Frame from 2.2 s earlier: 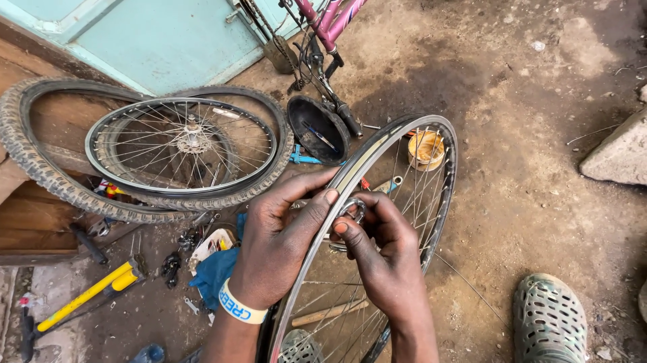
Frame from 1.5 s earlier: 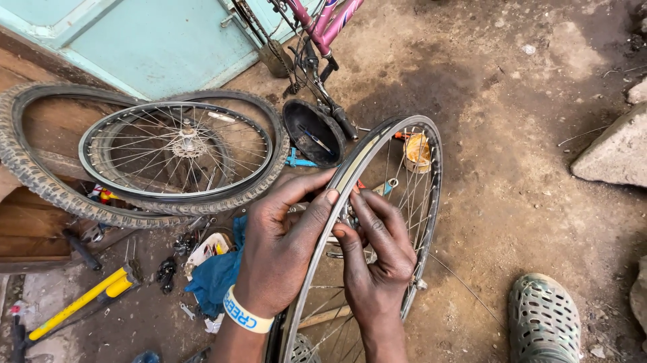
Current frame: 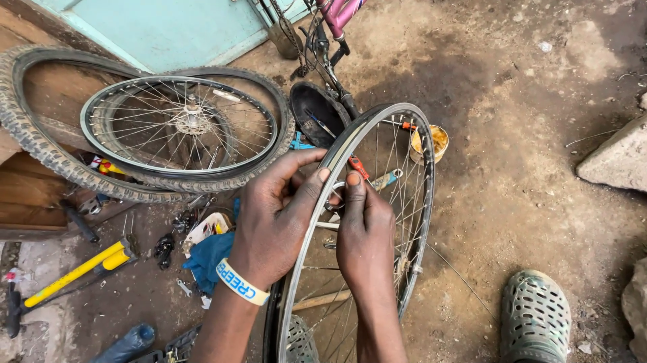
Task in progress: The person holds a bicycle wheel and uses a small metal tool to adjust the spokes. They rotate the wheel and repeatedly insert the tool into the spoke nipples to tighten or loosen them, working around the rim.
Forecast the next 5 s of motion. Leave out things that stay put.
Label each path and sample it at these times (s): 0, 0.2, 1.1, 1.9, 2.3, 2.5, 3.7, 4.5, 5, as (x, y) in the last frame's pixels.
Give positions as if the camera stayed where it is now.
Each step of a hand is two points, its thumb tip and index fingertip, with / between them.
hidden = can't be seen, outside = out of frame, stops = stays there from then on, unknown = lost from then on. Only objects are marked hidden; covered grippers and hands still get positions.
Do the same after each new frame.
bare spoked bicycle wheel: (354, 242) (357, 242) (370, 245) (343, 309) (337, 315) (333, 310) (353, 310) (345, 304) (351, 307)
small round metal spoke wrench: (338, 196) (338, 198) (360, 197) (366, 216) (368, 225) (353, 221) (365, 225) (355, 223) (357, 224)
left hand: (326, 172)/(333, 158) (330, 175)/(338, 158) (352, 166)/(360, 169) (353, 187)/(357, 180) (354, 200)/(355, 193) (332, 194)/(344, 196) (346, 202)/(357, 209) (338, 198)/(340, 202) (347, 201)/(349, 203)
right hand: (355, 177)/(334, 206) (353, 173)/(340, 213) (355, 199)/(373, 176) (338, 219)/(359, 195) (357, 234)/(363, 232) (354, 232)/(348, 219) (371, 221)/(365, 211) (351, 241)/(349, 219) (358, 244)/(356, 226)

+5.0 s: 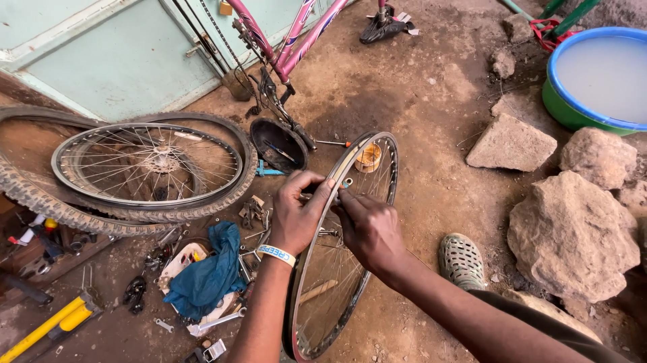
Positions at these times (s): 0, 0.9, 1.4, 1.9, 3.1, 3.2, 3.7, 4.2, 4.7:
small round metal spoke wrench: (335, 197) (338, 197) (334, 194) hidden (340, 194) (341, 193) (350, 202) (351, 206) (341, 197)
left hand: (330, 181)/(330, 184) (328, 184)/(332, 185) (323, 175)/(326, 179) (325, 174)/(329, 178) (331, 178)/(332, 179) (335, 177)/(335, 178) (343, 183)/(345, 183) (337, 188)/(342, 186) (335, 177)/(335, 177)
right hand: (338, 209)/(335, 199) (336, 203)/(344, 216) (339, 193)/(323, 194) (334, 182)/(336, 191) (340, 199)/(329, 194) (343, 195)/(331, 192) (355, 193)/(340, 194) (348, 206)/(338, 208) (344, 192)/(339, 184)

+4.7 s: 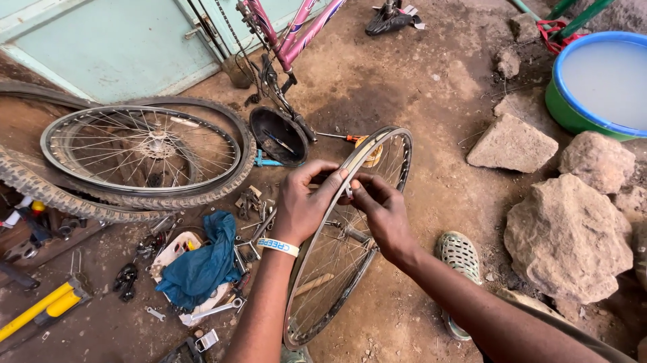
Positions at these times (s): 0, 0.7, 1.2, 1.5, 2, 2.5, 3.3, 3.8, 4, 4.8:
left hand: (344, 170)/(343, 169) (341, 169)/(340, 169) (345, 168)/(345, 175) (337, 166)/(336, 171) (340, 169)/(338, 172) (340, 165)/(342, 171) (336, 168)/(339, 168) (340, 165)/(343, 171) (328, 163)/(330, 166) (341, 166)/(346, 173)
right hand: (351, 185)/(345, 177) (351, 182)/(332, 189) (350, 178)/(337, 181) (339, 188)/(341, 177) (343, 193)/(335, 179) (349, 180)/(335, 185) (339, 191)/(336, 206) (341, 186)/(340, 179) (327, 199)/(331, 178) (352, 174)/(338, 188)

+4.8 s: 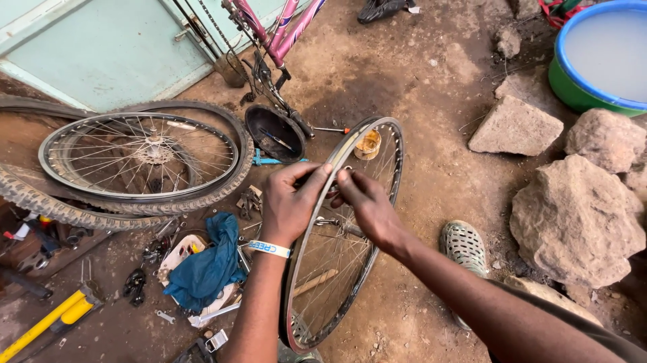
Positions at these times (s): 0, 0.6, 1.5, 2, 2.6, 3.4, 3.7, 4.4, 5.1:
right hand: (341, 171)/(330, 186) (342, 180)/(345, 180) (328, 193)/(330, 178) (344, 173)/(334, 203) (329, 193)/(326, 182) (339, 172)/(330, 194) (352, 172)/(343, 182) (346, 175)/(335, 177) (345, 183)/(334, 185)

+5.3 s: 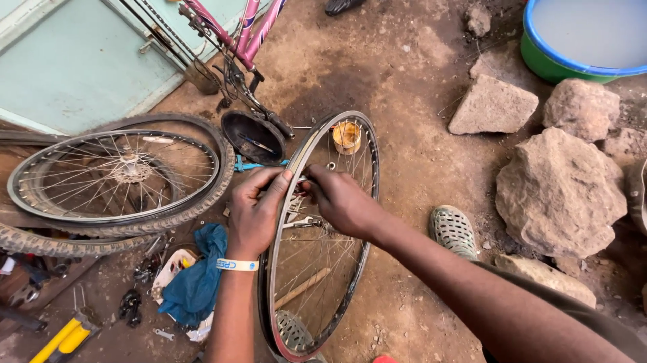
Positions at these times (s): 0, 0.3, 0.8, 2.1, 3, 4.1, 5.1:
bare spoked bicycle wheel: (321, 232) (320, 231) (313, 231) (301, 225) (294, 205) (293, 209) (306, 201)
small round metal spoke wrench: (302, 182) (299, 181) (297, 177) (278, 185) (279, 179) (293, 173) (303, 167)
left hand: (289, 171)/(295, 172) (286, 170)/(291, 173) (267, 170)/(277, 178) (254, 172)/(260, 203) (261, 165)/(267, 195) (261, 171)/(268, 192) (283, 168)/(290, 155)
right hand: (309, 187)/(303, 193) (302, 190)/(304, 195) (296, 182)/(291, 187) (279, 185)/(269, 177) (286, 186)/(279, 170) (301, 175)/(299, 165) (309, 171)/(307, 161)

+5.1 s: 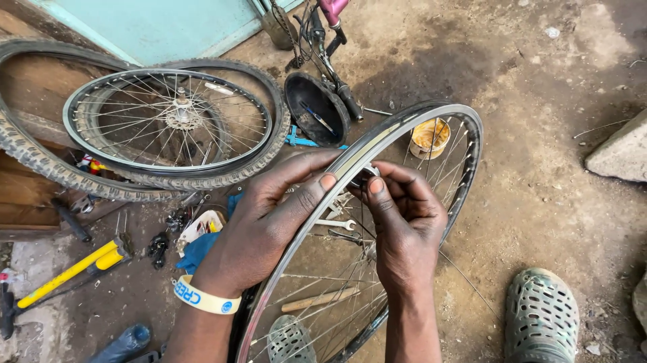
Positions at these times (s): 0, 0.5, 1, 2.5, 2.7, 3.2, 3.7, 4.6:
bare spoked bicycle wheel: (354, 245) (357, 247) (341, 245) (373, 242) (377, 243) (379, 245) (392, 250) (390, 244)
small round metal spoke wrench: (366, 175) (357, 191) (338, 181) (369, 192) (375, 192) (379, 195) (400, 204) (395, 200)
left hand: (330, 179)/(350, 155) (324, 188)/(347, 165) (304, 184)/(322, 152) (337, 189)/(356, 158) (343, 189)/(362, 162) (350, 197)/(364, 170) (368, 207)/(386, 175) (362, 203)/(378, 173)
right hand: (374, 185)/(374, 167) (364, 171)/(354, 164) (322, 193)/(342, 152) (383, 173)/(382, 176) (385, 173)/(383, 182) (398, 169)/(391, 174) (421, 172)/(413, 162) (407, 216)/(403, 193)

